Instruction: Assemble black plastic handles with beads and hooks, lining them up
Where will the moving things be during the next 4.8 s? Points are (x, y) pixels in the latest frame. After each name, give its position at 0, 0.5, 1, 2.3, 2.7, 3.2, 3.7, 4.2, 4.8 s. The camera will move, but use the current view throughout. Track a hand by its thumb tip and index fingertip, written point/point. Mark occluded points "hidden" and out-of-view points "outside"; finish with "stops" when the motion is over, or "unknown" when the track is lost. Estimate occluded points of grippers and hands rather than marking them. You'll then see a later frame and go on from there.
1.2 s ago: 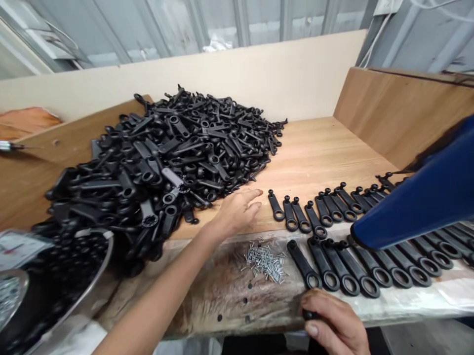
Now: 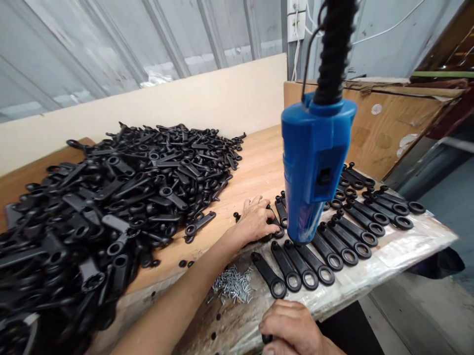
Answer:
black plastic handle: (201, 224) (214, 197) hidden outside outside outside outside outside (253, 315)
small black bead: (267, 337) (267, 338) (274, 311) outside outside outside outside outside hidden
left hand: (280, 227)/(274, 220) (219, 212)/(219, 208) unknown
right hand: outside/(262, 344) outside/(262, 343) (279, 319)/(271, 311) outside outside outside outside outside (247, 283)/(251, 282)

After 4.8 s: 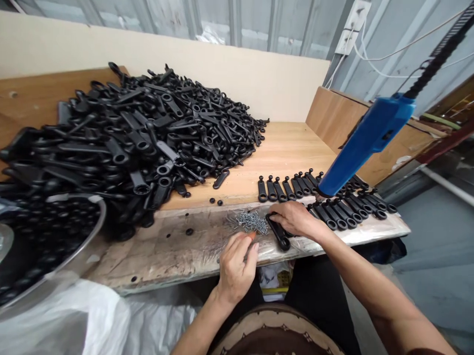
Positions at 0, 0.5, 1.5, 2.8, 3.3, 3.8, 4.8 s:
black plastic handle: (221, 179) (221, 179) (221, 179) (208, 182) (218, 197) (247, 269) (282, 266)
small black bead: (212, 200) (212, 200) hidden hidden hidden (276, 266) (314, 269)
left hand: (255, 249)/(260, 240) (249, 254)/(256, 247) (211, 196)/(215, 193) (191, 188)/(197, 185) (220, 201)/(220, 184) (266, 268)/(266, 246) (294, 274)/(297, 256)
right hand: (273, 216)/(273, 219) (276, 210)/(278, 212) (259, 207)/(257, 209) (214, 185)/(211, 187) (219, 192)/(214, 189) (277, 276)/(272, 264) (320, 273)/(308, 267)

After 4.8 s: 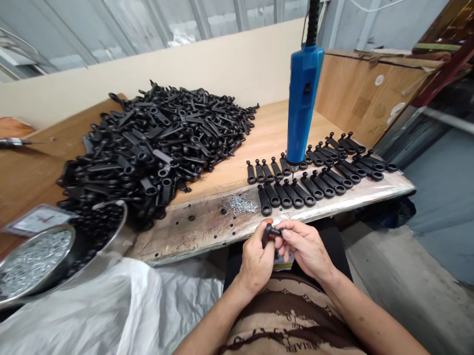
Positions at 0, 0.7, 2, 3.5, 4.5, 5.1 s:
black plastic handle: (267, 236) (268, 228) (240, 173) stops
small black bead: (281, 232) (272, 227) (237, 164) stops
left hand: (269, 239)/(273, 225) (263, 232)/(263, 215) (138, 219)/(132, 213) (139, 215)/(139, 210) (142, 214)/(142, 209) (143, 214)/(149, 209)
right hand: (284, 234)/(276, 231) (274, 225)/(270, 232) (179, 194)/(180, 189) (183, 189)/(186, 188) (187, 172)/(190, 168) (172, 168)/(176, 170)

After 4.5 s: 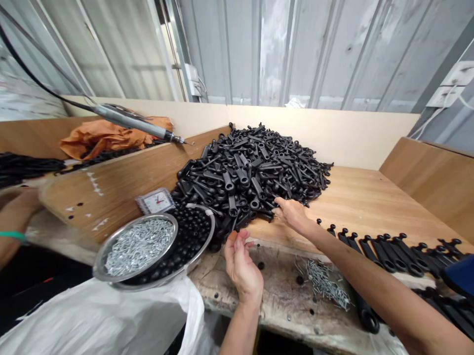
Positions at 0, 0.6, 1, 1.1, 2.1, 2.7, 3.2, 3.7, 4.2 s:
black plastic handle: (256, 185) (257, 187) (271, 242) (278, 259) outside outside outside outside (317, 236)
left hand: (238, 242)/(236, 234) (238, 241)/(238, 234) (270, 254)/(273, 235) (282, 265)/(285, 242) outside outside outside outside/(359, 334) (298, 261)/(273, 235)
right hand: (275, 210)/(276, 206) (264, 200)/(263, 202) (294, 267)/(291, 274) (308, 287)/(303, 294) outside outside outside outside (323, 221)/(321, 226)

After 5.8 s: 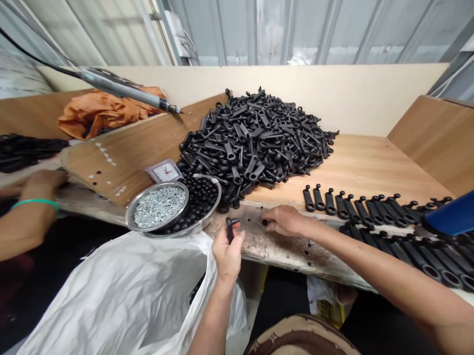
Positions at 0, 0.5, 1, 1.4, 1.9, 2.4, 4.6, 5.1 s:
black plastic handle: (274, 207) (275, 246) (330, 272) (368, 291) (364, 292) (297, 199) hidden hidden
small black bead: (264, 223) (291, 240) (355, 272) (389, 295) (391, 295) hidden hidden hidden
right hand: (269, 226)/(266, 224) (292, 247)/(284, 242) (349, 280)/(339, 271) (384, 305)/(381, 291) (390, 303)/(379, 289) (300, 183)/(302, 189) unknown

